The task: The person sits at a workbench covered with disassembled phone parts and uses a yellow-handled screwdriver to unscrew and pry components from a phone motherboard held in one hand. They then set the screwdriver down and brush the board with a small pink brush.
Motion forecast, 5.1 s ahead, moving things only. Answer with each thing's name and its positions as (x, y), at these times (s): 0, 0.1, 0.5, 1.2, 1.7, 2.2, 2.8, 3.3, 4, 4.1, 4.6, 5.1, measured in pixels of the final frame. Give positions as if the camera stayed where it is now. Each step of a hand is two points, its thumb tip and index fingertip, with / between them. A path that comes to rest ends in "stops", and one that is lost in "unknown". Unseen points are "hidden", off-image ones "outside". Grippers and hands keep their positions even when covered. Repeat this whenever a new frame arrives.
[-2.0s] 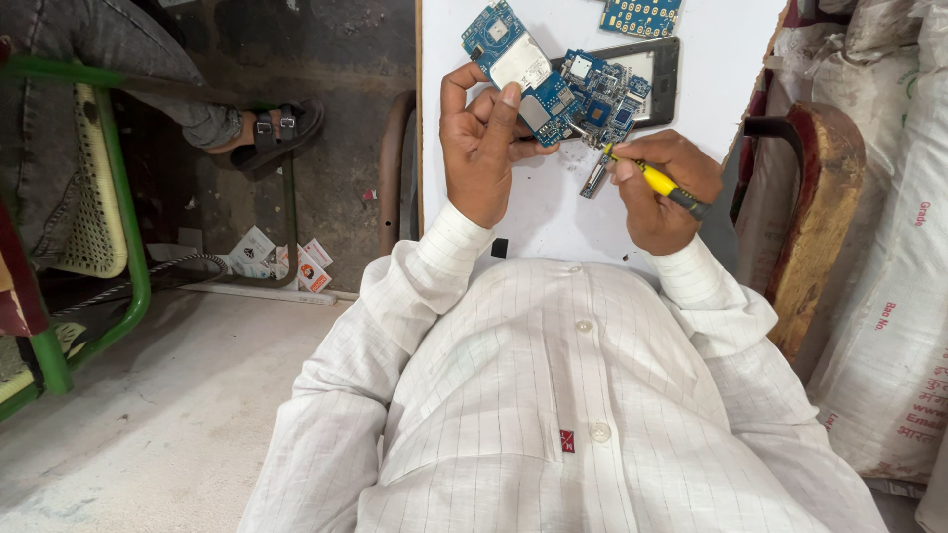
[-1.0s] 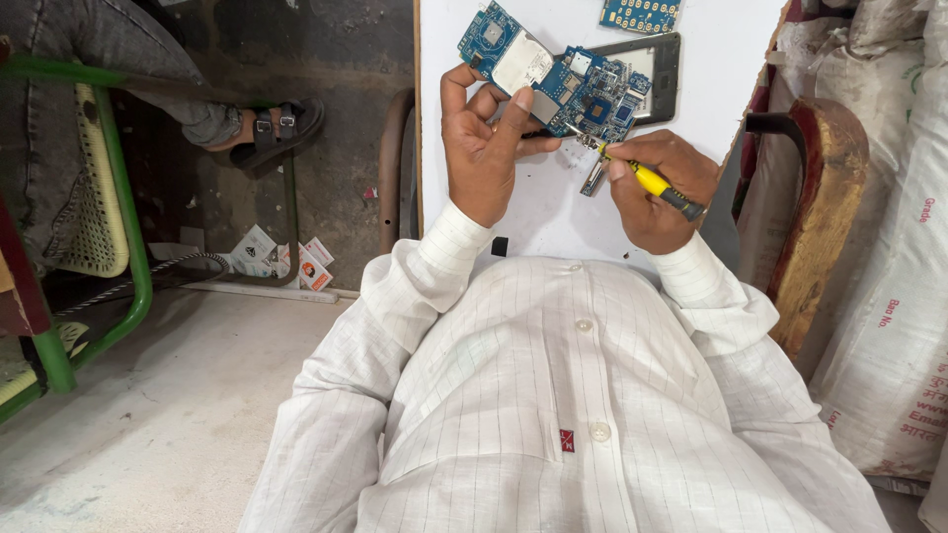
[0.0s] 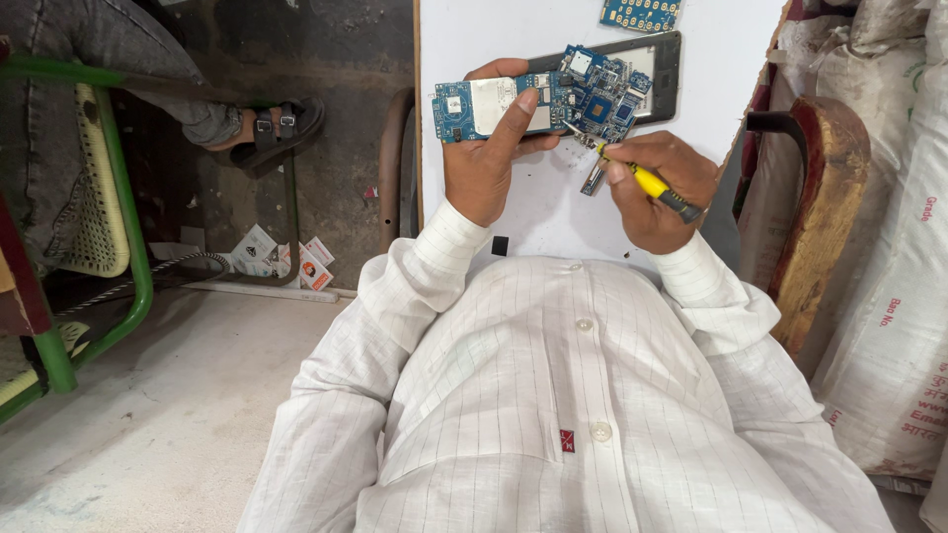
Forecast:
long blue phone motherboard with white shield and keypad contacts: (499, 107) (500, 107) (500, 111) (502, 114) (498, 113) (500, 113) (505, 118) (506, 118) (513, 125) (512, 125) (510, 122) (498, 93)
yellow-handled screwdriver: (640, 175) (639, 171) (638, 173) (641, 172) (638, 174) (642, 175) (640, 177) (643, 173) (636, 166) (637, 170) (653, 166) (667, 167)
left hand: (530, 100)/(522, 66) (531, 101)/(522, 67) (530, 103)/(521, 68) (533, 109)/(525, 74) (529, 106)/(520, 71) (530, 107)/(522, 72) (537, 113)/(530, 77) (550, 127)/(534, 75) (554, 136)/(542, 88) (554, 137)/(542, 88) (551, 127)/(540, 81) (524, 110)/(507, 81)
right hand: (618, 159)/(614, 148) (616, 158)/(615, 146) (615, 161)/(614, 149) (619, 158)/(616, 147) (616, 161)/(617, 154) (618, 161)/(618, 153) (616, 164)/(617, 156) (621, 157)/(621, 147) (616, 156)/(615, 141) (616, 158)/(616, 146) (628, 150)/(628, 142) (644, 147)/(648, 142)

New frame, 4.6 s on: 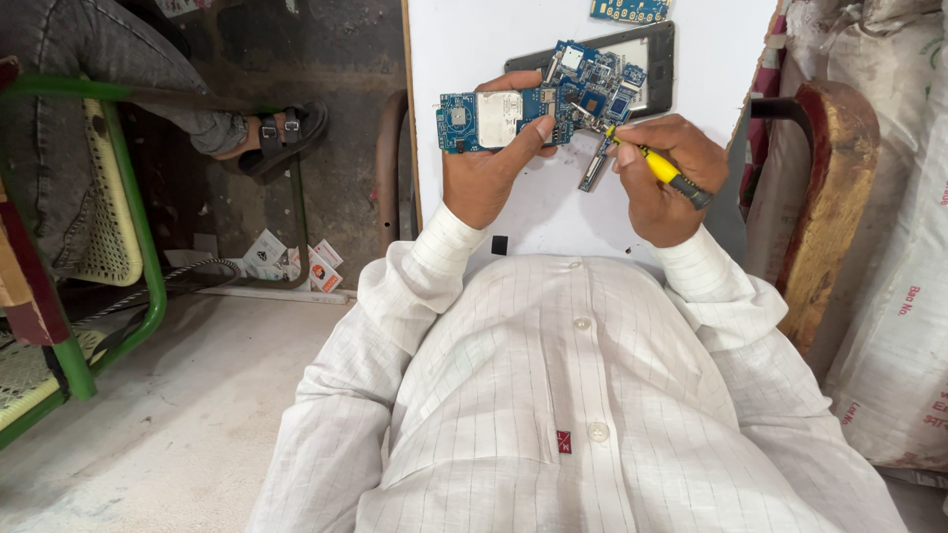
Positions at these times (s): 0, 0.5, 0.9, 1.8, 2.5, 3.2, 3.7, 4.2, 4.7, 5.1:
long blue phone motherboard with white shield and keypad contacts: (505, 118) (492, 89) (503, 85) (494, 71) (495, 72) (500, 81) (513, 106) (533, 119) (477, 127) (459, 129)
yellow-handled screwdriver: (652, 158) (665, 159) (653, 165) (651, 170) (626, 181) (607, 180) (599, 160) (597, 188) stops
left hand: (546, 122)/(534, 76) (519, 106)/(501, 77) (525, 102)/(482, 44) (517, 99)/(423, 25) (507, 96)/(428, 37) (501, 104)/(435, 36) (499, 110)/(459, 54) (501, 123)/(484, 44) (420, 78)/(487, 37) (405, 74)/(492, 47)
right hand: (625, 142)/(625, 135) (641, 139)/(646, 134) (632, 153)/(626, 142) (627, 155)/(626, 148) (601, 166)/(603, 159) (590, 166)/(587, 160) (569, 160)/(579, 139) (568, 170)/(584, 176) (554, 182)/(586, 175) (567, 180)/(584, 164)

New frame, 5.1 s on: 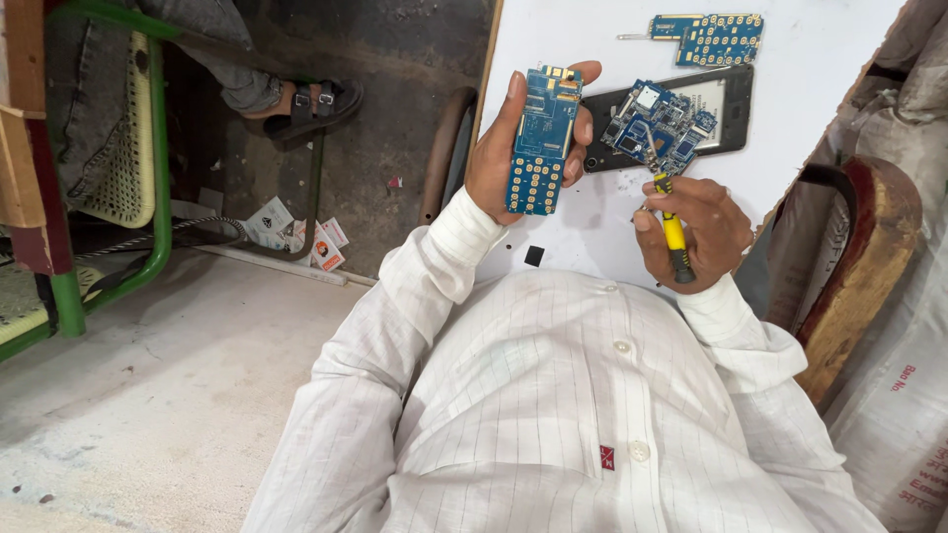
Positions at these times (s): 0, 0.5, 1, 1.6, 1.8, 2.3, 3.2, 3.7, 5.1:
long blue phone motherboard with white shield and keypad contacts: (544, 141) (594, 150) (595, 154) (592, 153) (593, 154) (593, 155) (589, 169) stops
yellow-handled screwdriver: (670, 218) (686, 213) (673, 218) (669, 219) (675, 214) (676, 212) (652, 236) (656, 232) (659, 220)
left hand: (507, 78)/(592, 67) (566, 142)/(597, 85) (564, 156)/(590, 94) (563, 155)/(586, 95) (564, 159)/(587, 99) (563, 162)/(584, 99) (560, 200)/(587, 123) (558, 203)/(587, 125) (564, 196)/(597, 123)
right hand: (638, 210)/(662, 198) (663, 201)/(684, 187) (645, 204)/(660, 192) (644, 206)/(658, 194) (650, 199)/(664, 189) (651, 198)/(663, 186) (624, 224)/(635, 213) (628, 224)/(639, 210) (632, 216)/(644, 200)

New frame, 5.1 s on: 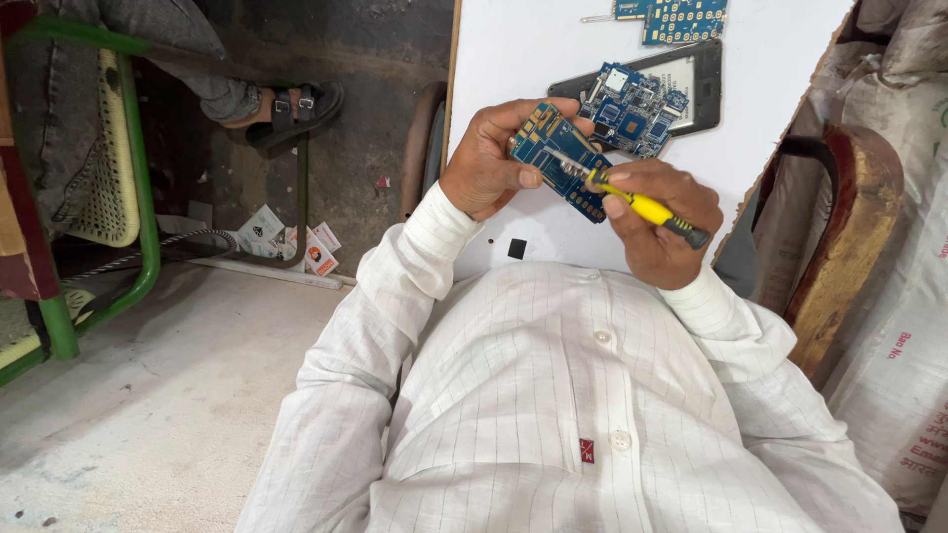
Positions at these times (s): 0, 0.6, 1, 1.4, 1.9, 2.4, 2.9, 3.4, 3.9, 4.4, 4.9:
long blue phone motherboard with white shield and keypad contacts: (566, 161) (560, 158) (530, 143) (523, 137) (520, 134) (529, 134) (544, 136) (541, 115) (419, 74) (437, 14) outside
yellow-handled screwdriver: (637, 201) (689, 181) (700, 184) (687, 181) (682, 180) (683, 174) (677, 172) (671, 175) (827, 157) (811, 129) (831, 124)
left hand: (541, 183)/(570, 107) (522, 143)/(571, 100) (485, 93)/(558, 50) (486, 75)/(556, 54) (489, 71)/(560, 42) (499, 74)/(568, 51) (508, 96)/(572, 78) (490, 70)/(560, 46) (397, 28)/(447, 11) (495, 4)/outside outside
right hand: (609, 199)/(621, 182) (665, 184)/(672, 161) (678, 180)/(687, 162) (665, 176)/(670, 161) (660, 171)/(665, 157) (661, 169)/(661, 152) (656, 167)/(652, 151) (654, 168)/(645, 155) (812, 131)/(800, 131) (809, 47)/(771, 89) (834, 49)/(794, 69)

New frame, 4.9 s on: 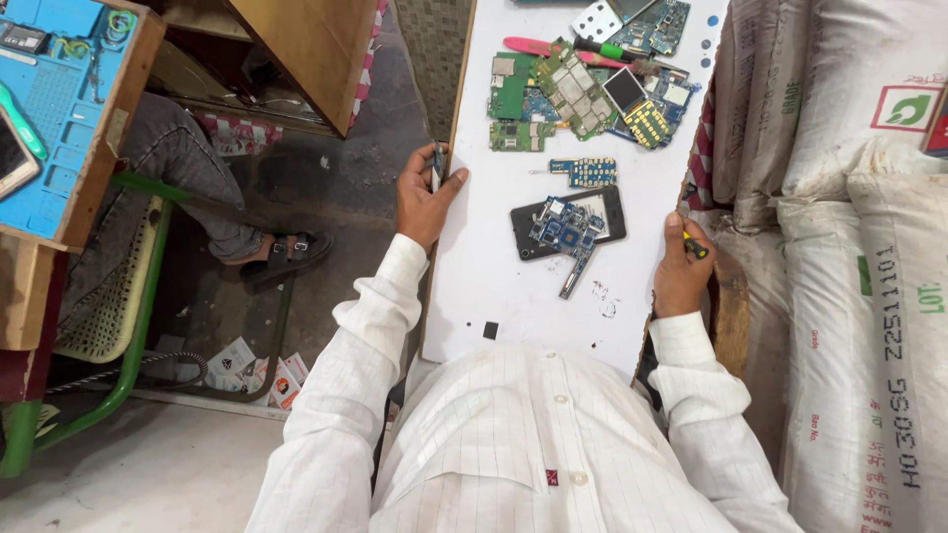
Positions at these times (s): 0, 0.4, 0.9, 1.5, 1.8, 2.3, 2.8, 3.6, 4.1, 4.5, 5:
long blue phone motherboard with white shield and keypad contacts: (437, 167) (420, 206) (479, 241) (506, 256) (515, 247) (540, 254) (533, 230) (526, 239) (533, 241) (531, 239) (534, 228)
yellow-handled screwdriver: (689, 241) (690, 270) (704, 287) (600, 313) (624, 308) (584, 313) (564, 298) (609, 301) (615, 298) (613, 293) (621, 274)
left hand: (472, 162)/(452, 133) (454, 193)/(434, 168) (439, 210)/(470, 199) (467, 207)/(515, 199) (471, 207)/(524, 195) (529, 210)/(541, 189) (528, 213)/(542, 186) (497, 212)/(522, 183) (504, 216)/(554, 223) (504, 216)/(550, 229) (507, 201)/(535, 176)
right hand: (674, 198)/(659, 211) (689, 220)/(657, 228) (699, 293)/(694, 266) (590, 309)/(588, 285) (610, 304)/(605, 286) (554, 305)/(568, 293) (543, 288)/(550, 281) (594, 288)/(597, 274) (600, 283)/(601, 267) (597, 281)/(601, 267) (607, 267)/(609, 248)

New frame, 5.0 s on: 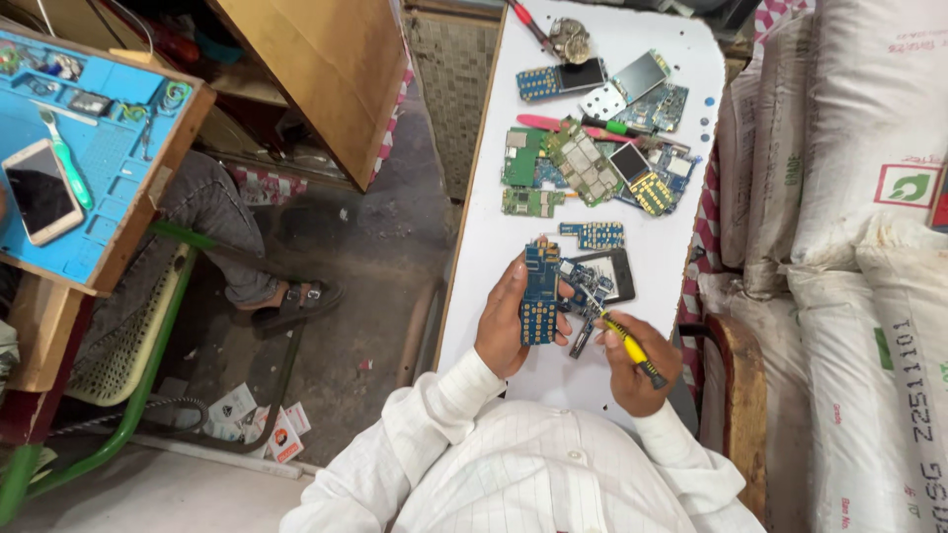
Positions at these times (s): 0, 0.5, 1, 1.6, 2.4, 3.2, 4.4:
long blue phone motherboard with white shield and keypad contacts: (541, 292) (548, 306) (558, 323) (544, 320) (539, 321) (562, 347) (556, 342)
left hand: (515, 265)/(542, 241) (516, 275)/(554, 251) (531, 296)/(568, 273) (516, 297)/(547, 265) (508, 293)/(549, 274) (537, 313)/(581, 307) (531, 311)/(568, 297)

